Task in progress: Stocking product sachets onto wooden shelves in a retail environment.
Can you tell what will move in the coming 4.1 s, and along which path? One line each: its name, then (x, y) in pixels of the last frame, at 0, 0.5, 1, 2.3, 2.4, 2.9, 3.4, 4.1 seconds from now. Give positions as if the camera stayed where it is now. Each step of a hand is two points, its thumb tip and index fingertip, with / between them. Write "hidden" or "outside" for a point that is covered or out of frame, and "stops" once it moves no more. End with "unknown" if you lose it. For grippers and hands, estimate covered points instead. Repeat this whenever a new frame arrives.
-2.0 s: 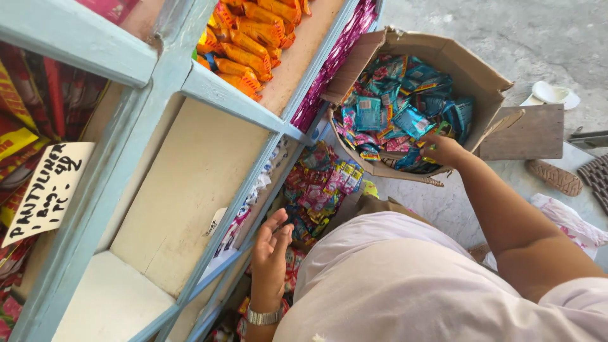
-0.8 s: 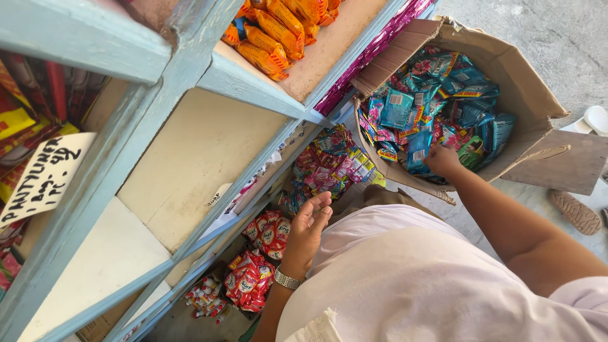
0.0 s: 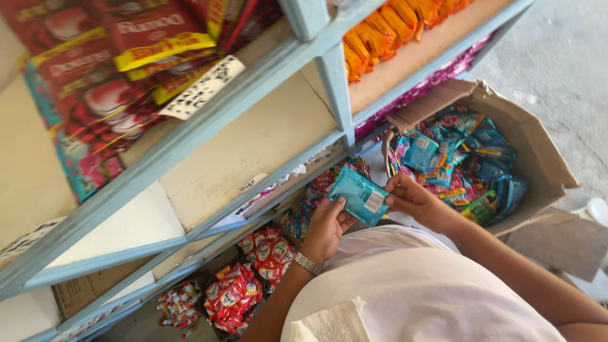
teal floral Downy sachet strip: (359, 196) (347, 215) (330, 218) outside outside outside (34, 131) (41, 122)
left hand: (342, 199)/(347, 193) (325, 208)/(333, 202) (313, 219)/(318, 210) outside outside outside (40, 85)/outside (52, 95)/(25, 59)
right hand: (390, 199)/(389, 193) (355, 221)/(344, 187) (363, 214)/(361, 206) (133, 272)/(106, 281) (91, 257)/(62, 266) (52, 203)/(22, 211) (60, 220)/(37, 208) (91, 207)/(51, 185)

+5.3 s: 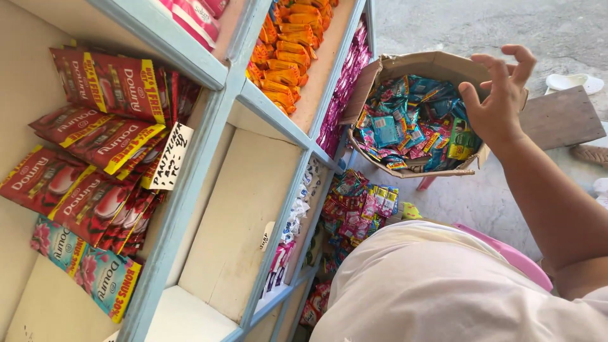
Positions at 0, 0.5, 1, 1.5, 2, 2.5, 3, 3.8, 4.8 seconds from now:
teal floral Downy sachet strip: hidden hidden hidden hidden (388, 144) (321, 222) (248, 320) outside outside
right hand: (466, 88)/(475, 69) (452, 93)/(449, 80) (436, 160)/(437, 138) (437, 148)/(430, 148) (403, 146)/(396, 149) (346, 201)/(325, 195) (316, 283)/(305, 282) outside outside

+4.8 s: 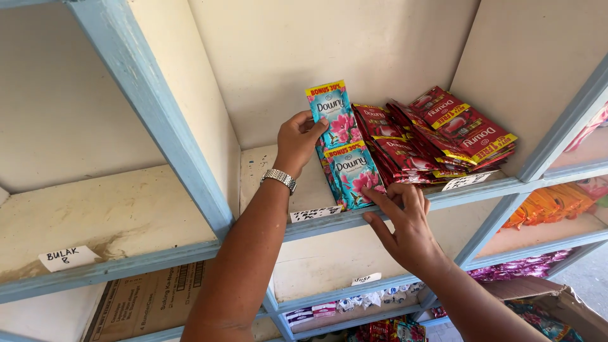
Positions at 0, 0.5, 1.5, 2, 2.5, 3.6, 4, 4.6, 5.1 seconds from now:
teal floral Downy sachet strip: (343, 145) (348, 163) (353, 162) (372, 172) stops
teal floral Downy sachet strip: hidden hidden hidden hidden outside outside outside outside (535, 307)
left hand: (327, 120)/(324, 114) (329, 153)/(321, 129) (350, 164)/(337, 138) (322, 113)/(317, 109) (348, 255)/(353, 249) (436, 331)/(432, 325) (449, 329)/(444, 322) (456, 331)/(450, 320) (493, 325)/(485, 316)
right hand: (367, 218)/(366, 192) (369, 219)/(366, 196) (371, 218)/(379, 191) (395, 227)/(406, 202) outside/(507, 339) outside outside outside (538, 325)/(538, 318)

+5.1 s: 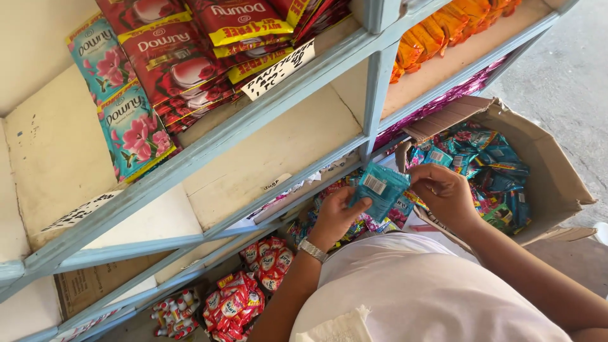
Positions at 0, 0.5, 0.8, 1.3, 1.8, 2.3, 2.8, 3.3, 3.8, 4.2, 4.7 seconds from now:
teal floral Downy sachet strip: (380, 190) (348, 187) (319, 195) (283, 240) (233, 290) outside outside (170, 311) (233, 286) (222, 297) outside
left hand: (368, 202)/(367, 191) (308, 197)/(325, 194) (318, 227)/(314, 207) (290, 240)/(283, 235) (249, 265)/(238, 257) (158, 304)/(156, 270) (105, 306)/(91, 269) (198, 274)/(194, 251) (233, 259)/(245, 244) (215, 284)/(215, 266) (46, 340)/(61, 296)
right hand: (414, 185)/(413, 180) (363, 196)/(359, 195) (338, 192)/(332, 193) (316, 236)/(305, 208) (282, 246)/(266, 236) (197, 308)/(164, 249) (218, 331)/(198, 278) outside/(226, 317) (281, 307)/(269, 299) (304, 297)/(289, 288) outside

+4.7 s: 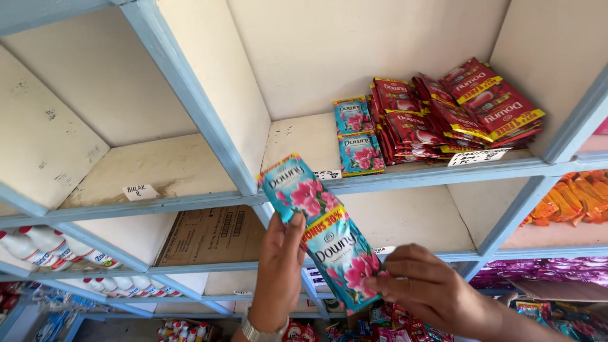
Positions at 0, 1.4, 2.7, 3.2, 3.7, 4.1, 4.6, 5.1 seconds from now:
teal floral Downy sachet strip: (321, 231) (320, 137) (327, 144) (321, 141) stops
left hand: (297, 216)/(304, 203) (316, 125)/(306, 110) (324, 118)/(311, 104) (290, 83)/(286, 68) unknown
right hand: (388, 302)/(367, 278) (339, 168)/(327, 160) (366, 153)/(366, 137) (493, 274)/(513, 266) outside outside outside outside

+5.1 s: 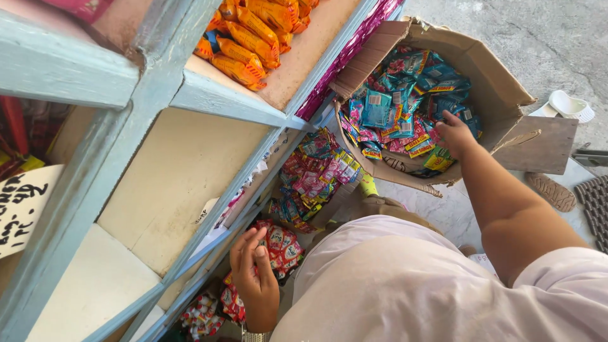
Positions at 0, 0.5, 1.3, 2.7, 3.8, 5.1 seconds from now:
teal floral Downy sachet strip: (460, 118) (443, 111) (291, 226) (228, 316) (212, 322) outside
left hand: (258, 247)/(262, 231) (263, 239)/(268, 224) (289, 253)/(278, 231) (227, 339)/(235, 324) (191, 334)/(185, 325) outside
right hand: (436, 125)/(443, 113) (436, 119)/(441, 112) (313, 228)/(301, 203) (247, 312)/(247, 303) (236, 317)/(231, 292) outside

